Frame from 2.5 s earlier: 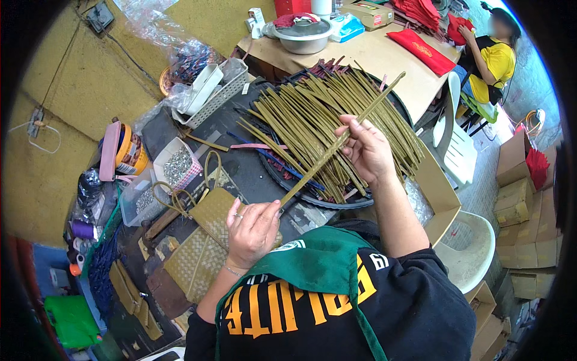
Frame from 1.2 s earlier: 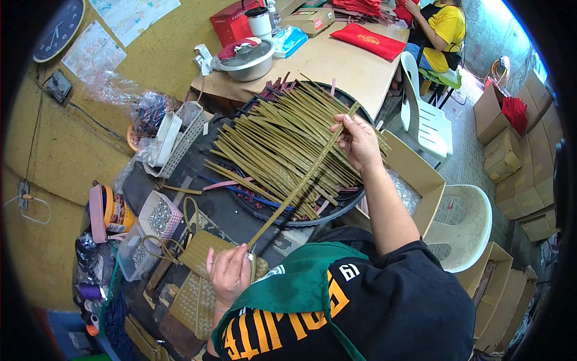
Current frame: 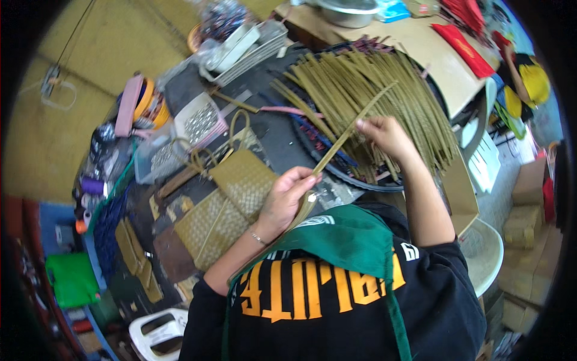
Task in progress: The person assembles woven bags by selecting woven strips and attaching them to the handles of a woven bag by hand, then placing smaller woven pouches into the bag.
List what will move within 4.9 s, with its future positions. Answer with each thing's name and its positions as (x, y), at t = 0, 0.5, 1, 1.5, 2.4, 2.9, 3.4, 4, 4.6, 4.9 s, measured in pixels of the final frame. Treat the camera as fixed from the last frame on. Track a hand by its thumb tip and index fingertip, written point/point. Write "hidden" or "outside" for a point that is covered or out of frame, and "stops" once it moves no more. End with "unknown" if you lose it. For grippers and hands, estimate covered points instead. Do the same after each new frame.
olive woven strap: (350, 131) (359, 122) (353, 120) (351, 120) (350, 123) (353, 125) (342, 125) (352, 136) (287, 131) (202, 144)
olive woven pouch: (298, 215) (297, 218) (288, 226) (289, 225) (291, 226) (283, 229) (282, 235) (264, 263) (238, 298) (200, 292)
left hand: (311, 178)/(318, 174) (307, 180)/(307, 182) (309, 186)/(315, 187) (311, 184)/(317, 181) (299, 179)/(312, 180) (309, 190)/(314, 191) (315, 196)/(318, 195) (321, 193)/(322, 191) (279, 210)/(287, 207) (214, 221)/(216, 218)
right hand: (355, 125)/(361, 131) (337, 152)/(334, 156) (330, 159)/(327, 153) (324, 162)/(324, 159) (320, 159)/(318, 163) (329, 161)/(326, 163) (321, 165)/(318, 162) (330, 173)/(326, 164) (219, 113)/(216, 108) (219, 125)/(219, 122)

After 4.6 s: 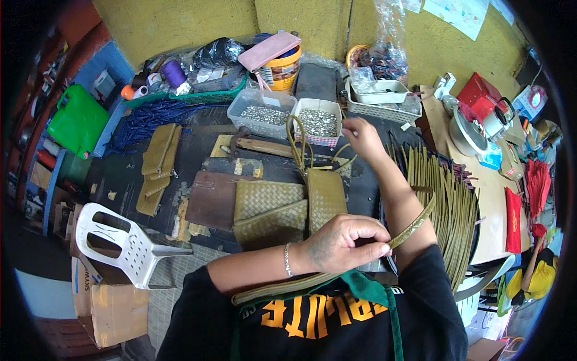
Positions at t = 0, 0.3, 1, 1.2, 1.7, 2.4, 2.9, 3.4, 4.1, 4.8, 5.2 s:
olive woven strap: (427, 209) (356, 157) (346, 171) (351, 170) (392, 203) (398, 209) (398, 206) (397, 208) (408, 233) (437, 268) (435, 271)
olive woven pouch: (288, 287) (244, 258) (260, 263) (274, 269) (298, 284) (298, 286) (299, 286) (298, 289) (300, 289) stops
left hand: (384, 248)/(386, 249) (315, 215)/(318, 215) (317, 207)/(322, 213) (324, 210)/(325, 212) (357, 241)/(354, 235) (361, 244)/(361, 239) (362, 248)/(363, 240) (359, 249)/(361, 241) (371, 282)/(372, 276) (360, 274)/(361, 268) (358, 268)/(361, 263)
right hand: (346, 131)/(346, 125) (322, 132)/(323, 130) (342, 175)/(335, 165) (355, 228)/(355, 222) (368, 246)/(365, 239) (365, 250)/(365, 245) (366, 248)/(370, 244) (366, 244)/(382, 233) (399, 199)/(406, 192) (407, 228)/(406, 220) (403, 233)/(405, 224)

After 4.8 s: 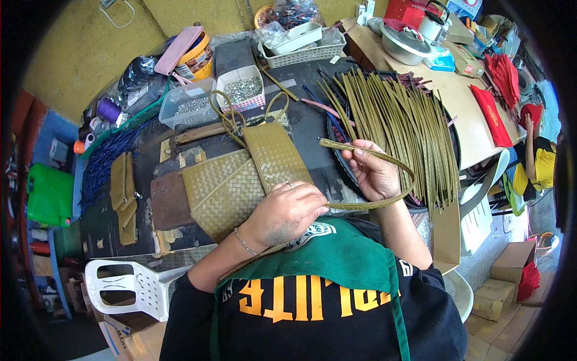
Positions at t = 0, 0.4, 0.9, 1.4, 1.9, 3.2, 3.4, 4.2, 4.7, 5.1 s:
olive woven strap: (412, 179) (413, 184) (414, 206) (401, 252) (421, 225) (428, 228) (431, 231) (428, 252) (358, 187) (207, 127)
left hand: (324, 214)/(322, 208) (320, 209)/(320, 203) (314, 208)/(316, 200) (311, 204)/(315, 196) (315, 207)/(316, 199) (318, 207)/(316, 198) (323, 209)/(321, 195) (323, 218)/(326, 211) (243, 223)/(237, 214) (168, 222)/(162, 214)
right hand: (360, 149)/(355, 141) (357, 156)/(357, 147) (349, 175)/(354, 170) (347, 192)/(353, 194) (337, 196)/(342, 190) (325, 212)/(335, 199) (331, 203)/(342, 192) (332, 219)/(340, 212) (249, 176)/(231, 147) (211, 110)/(216, 110)

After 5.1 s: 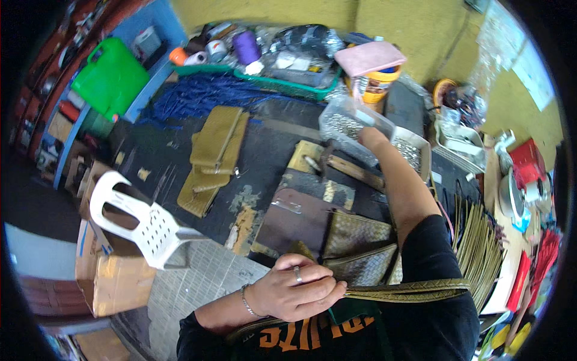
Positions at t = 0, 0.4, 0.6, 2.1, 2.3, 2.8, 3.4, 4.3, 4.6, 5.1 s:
olive woven strap: (464, 287) (461, 308) (464, 321) outside (422, 360) (427, 360) (423, 360) outside (435, 347) (463, 310)
olive woven pouch: hidden hidden hidden (281, 349) (281, 347) (284, 345) (285, 348) (279, 348) (292, 340) (286, 335)
left hand: (334, 292)/(340, 287) (348, 299)/(358, 291) (354, 308)/(363, 301) (355, 326)/(364, 322) (355, 324)/(364, 320) (359, 322)/(369, 318) (359, 322)/(368, 319) (354, 323)/(362, 321) (357, 314)/(362, 309) (369, 308)/(384, 273)
right hand: (360, 139)/(362, 140) (376, 135)/(377, 136) (379, 137)/(380, 136) (373, 325)/(372, 321) (374, 325)/(373, 320) (383, 323)/(380, 318) (377, 320)/(377, 314) (373, 327)/(372, 322) (362, 320)/(366, 309) (366, 295)/(369, 284)

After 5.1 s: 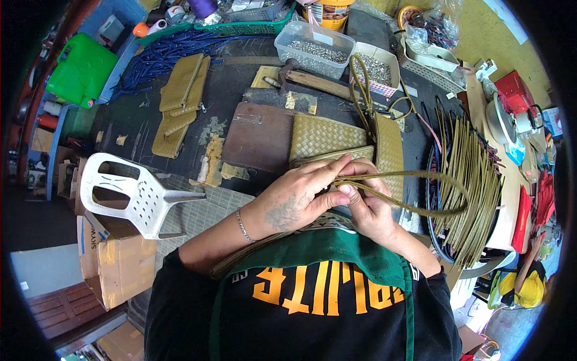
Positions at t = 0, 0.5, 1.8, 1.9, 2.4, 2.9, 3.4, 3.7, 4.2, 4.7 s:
olive woven strap: (467, 197) (465, 168) (456, 197) (460, 205) (465, 174) (461, 163) (454, 150) (429, 96) (454, 126) (460, 140)
olive woven pouch: (252, 247) (250, 254) (254, 253) (253, 255) (251, 256) (256, 254) (275, 226) (284, 213) (326, 202) hidden
left hand: (347, 203)/(352, 155) (341, 198)/(348, 157) (340, 190)/(339, 186) (339, 192)/(338, 187) (338, 194)/(336, 189) (333, 188)/(330, 175) (348, 184)/(367, 173) (348, 175)/(377, 165) (349, 220)/(340, 143) (351, 204)/(346, 169)
right hand: (339, 187)/(340, 175) (338, 186)/(337, 175) (341, 193)/(339, 176) (344, 195)/(341, 177) (344, 197)/(341, 181) (343, 188)/(337, 179) (330, 195)/(315, 195) (339, 186)/(326, 187) (342, 189)/(331, 179) (343, 196)/(335, 190)

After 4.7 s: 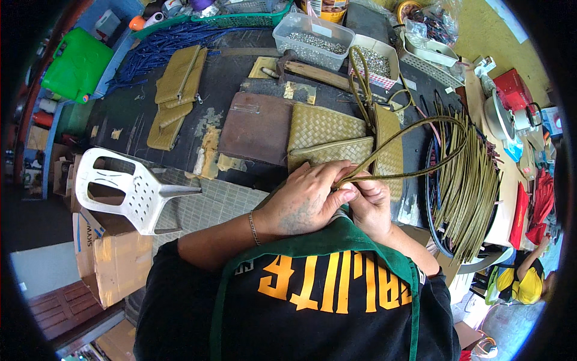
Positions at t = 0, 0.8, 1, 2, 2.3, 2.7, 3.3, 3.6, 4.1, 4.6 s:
olive woven strap: (463, 131) (468, 172) (469, 174) hidden (360, 53) (364, 59) stops
olive woven pouch: hidden hidden hidden (435, 191) (337, 155) (338, 164) stops
olive woven pouch: (179, 75) (179, 75) (179, 75) (179, 75) (179, 75) (174, 76) (178, 27) (295, 89) (384, 185) (390, 209)
left hand: (351, 196)/(346, 160) (339, 189)/(334, 187) (340, 190)/(336, 188) (401, 204)/(408, 175) (309, 140)/(302, 122) (165, 92)/(158, 93) (183, 46)/(177, 40) (336, 136)/(329, 104) (334, 228)/(347, 186) (336, 241)/(375, 216)
right hand: (343, 188)/(336, 181) (357, 180)/(352, 168) (356, 182)/(352, 175) (446, 149)/(442, 142) (353, 95)/(358, 96) (392, 129)/(395, 128) (374, 164)/(376, 160) (383, 121)/(371, 103) (442, 173)/(431, 160) (434, 176)/(423, 169)

